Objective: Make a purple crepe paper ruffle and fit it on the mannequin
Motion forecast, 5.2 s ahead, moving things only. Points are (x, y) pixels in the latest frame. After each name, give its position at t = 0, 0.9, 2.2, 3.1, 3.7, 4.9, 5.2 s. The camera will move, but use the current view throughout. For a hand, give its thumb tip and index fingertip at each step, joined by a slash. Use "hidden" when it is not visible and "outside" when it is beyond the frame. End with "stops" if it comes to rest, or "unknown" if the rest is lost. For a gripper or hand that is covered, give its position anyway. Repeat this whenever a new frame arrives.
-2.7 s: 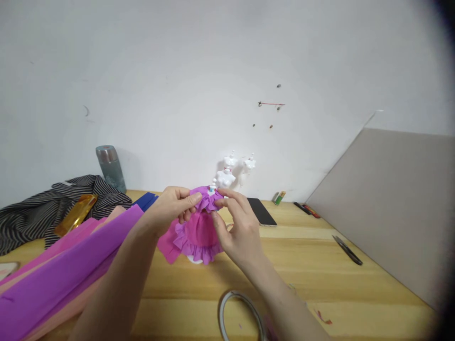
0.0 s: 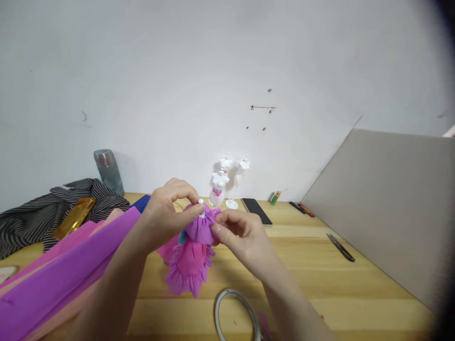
left hand: (200, 204)/(196, 210) (203, 205)/(199, 213) (206, 211)/(207, 217) (203, 207)/(203, 213) (205, 208)/(205, 215) stops
right hand: (209, 224)/(213, 234) (213, 229)/(208, 235) (223, 209)/(220, 216) (212, 236)/(215, 248) (218, 229)/(216, 246) (218, 227)/(213, 240) (218, 224)/(217, 238)

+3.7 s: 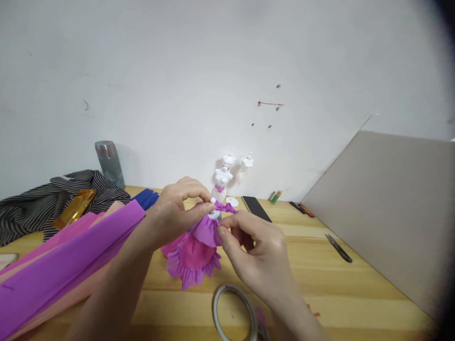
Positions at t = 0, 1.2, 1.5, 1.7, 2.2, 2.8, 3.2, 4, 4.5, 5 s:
small mannequin in pink paper dress: (197, 246) (198, 248) (198, 248) (198, 248) (203, 246) (201, 249) (199, 250) (199, 251) (196, 257) (195, 262)
purple crepe paper ruffle: (207, 228) (208, 229) (208, 229) (207, 229) (213, 229) (213, 227) (210, 228) (210, 228) (213, 231) (216, 246)
left hand: (210, 203)/(210, 210) (211, 204)/(211, 210) (211, 205)/(212, 211) (213, 205)/(212, 211) (214, 209)/(215, 214) (213, 207)/(213, 213) (213, 206)/(210, 213) (213, 205)/(210, 212) (216, 207)/(211, 212) (226, 216)/(218, 231)
right hand: (224, 225)/(221, 241) (224, 222)/(219, 236) (224, 219)/(222, 234) (223, 219)/(225, 236) (232, 215)/(240, 235) (235, 217)/(235, 229) (227, 220)/(228, 236) (228, 225)/(211, 228) (231, 218)/(220, 202) (225, 225)/(220, 219)

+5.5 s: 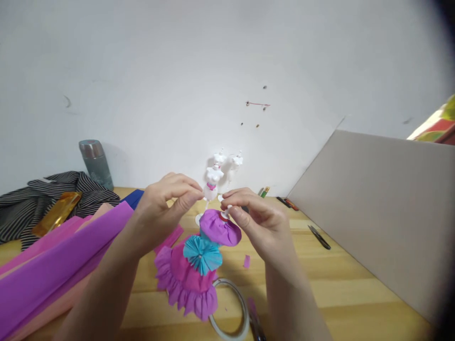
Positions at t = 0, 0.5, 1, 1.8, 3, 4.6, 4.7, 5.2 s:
small mannequin in pink paper dress: (199, 260) (191, 257) (187, 263) (194, 257) (209, 246) (214, 247) (215, 247) (220, 251)
purple crepe paper ruffle: (219, 229) (204, 222) (203, 225) (211, 236) (215, 216) (224, 215) (224, 213) (225, 210)
left hand: (199, 193)/(205, 205) (179, 203)/(183, 206) (188, 201)/(195, 204) (210, 215)/(203, 218) (186, 215)/(213, 214) (212, 215)/(223, 222) (216, 219)/(223, 229) (226, 227)/(231, 233)
right hand: (230, 206)/(223, 209) (210, 199)/(202, 200) (214, 204)/(203, 204) (223, 214)/(209, 213) (221, 198)/(213, 200) (224, 194)/(217, 197) stops

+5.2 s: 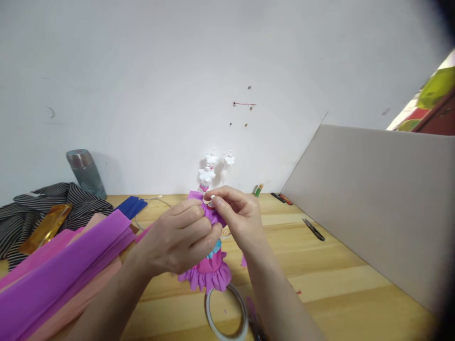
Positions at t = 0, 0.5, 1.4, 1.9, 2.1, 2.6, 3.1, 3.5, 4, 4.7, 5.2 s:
small mannequin in pink paper dress: (209, 254) (211, 249) (200, 249) (196, 251) (195, 255) (195, 256) (195, 257) (196, 255) (196, 254) (193, 256) (191, 256)
purple crepe paper ruffle: (212, 213) (210, 214) (205, 217) (203, 219) (202, 221) stops
right hand: (212, 196)/(205, 200) (212, 196)/(206, 199) (211, 198)/(205, 199) (210, 202)/(202, 202) (210, 201)/(202, 201) (210, 202)/(202, 201) (208, 203)/(199, 203) (208, 202)/(199, 202) (207, 202)/(198, 191) (202, 243)/(204, 241) (202, 234)/(186, 240)

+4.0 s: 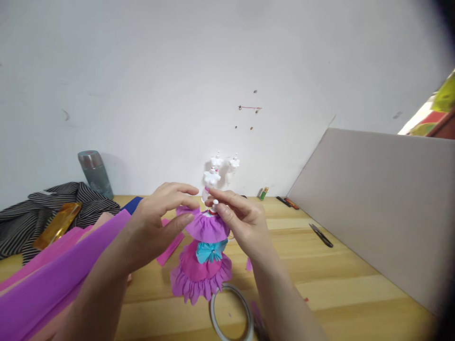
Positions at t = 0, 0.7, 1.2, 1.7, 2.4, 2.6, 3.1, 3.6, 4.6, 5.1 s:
small mannequin in pink paper dress: (205, 255) (201, 257) (199, 257) (201, 256) (204, 255) (204, 254) (206, 254) (207, 253) (212, 256) (215, 256)
purple crepe paper ruffle: (207, 226) (206, 226) (208, 224) (209, 229) (210, 228) (210, 227) (212, 226) (211, 227) (215, 230) (220, 231)
left hand: (192, 211)/(199, 210) (207, 207)/(210, 207) (209, 209)/(213, 210) (209, 208)/(213, 210) (209, 207)/(212, 214) (209, 207)/(212, 215) (207, 207)/(209, 216) (207, 207)/(210, 210) (208, 213)/(214, 206) (211, 220)/(220, 217)
right hand: (215, 204)/(206, 192) (211, 243)/(213, 242) (210, 235)/(195, 240) (224, 240)/(206, 229) (227, 233)/(220, 231) (226, 230)/(224, 239) (233, 233)/(230, 238) (224, 209)/(207, 204) (224, 207)/(216, 201) (220, 204)/(219, 198)

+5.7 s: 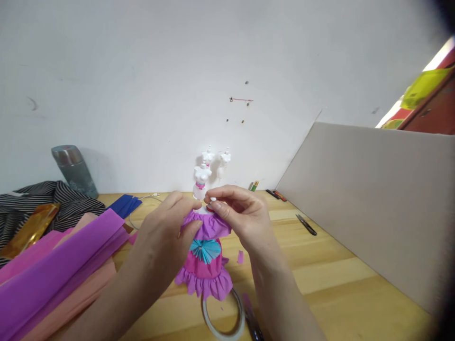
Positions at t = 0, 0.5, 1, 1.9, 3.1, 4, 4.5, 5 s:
small mannequin in pink paper dress: (205, 254) (204, 253) (207, 253) (210, 256) (208, 264) (174, 260) (163, 268) (153, 280)
purple crepe paper ruffle: (210, 225) (209, 224) (213, 218) (218, 219) (208, 232) (181, 236) (173, 238) (164, 252)
left hand: (192, 214)/(202, 209) (192, 207)/(198, 200) (195, 223)/(209, 225) (207, 229)/(216, 230) (214, 239)/(215, 217) (189, 210)/(193, 214) (184, 215)/(187, 213) (179, 236)/(183, 227)
right hand: (210, 202)/(207, 197) (210, 202)/(207, 196) (210, 198)/(208, 192) (213, 197)/(211, 192) (208, 207)/(206, 202) (201, 225)/(193, 225) (194, 224)/(188, 225) (178, 232)/(186, 233)

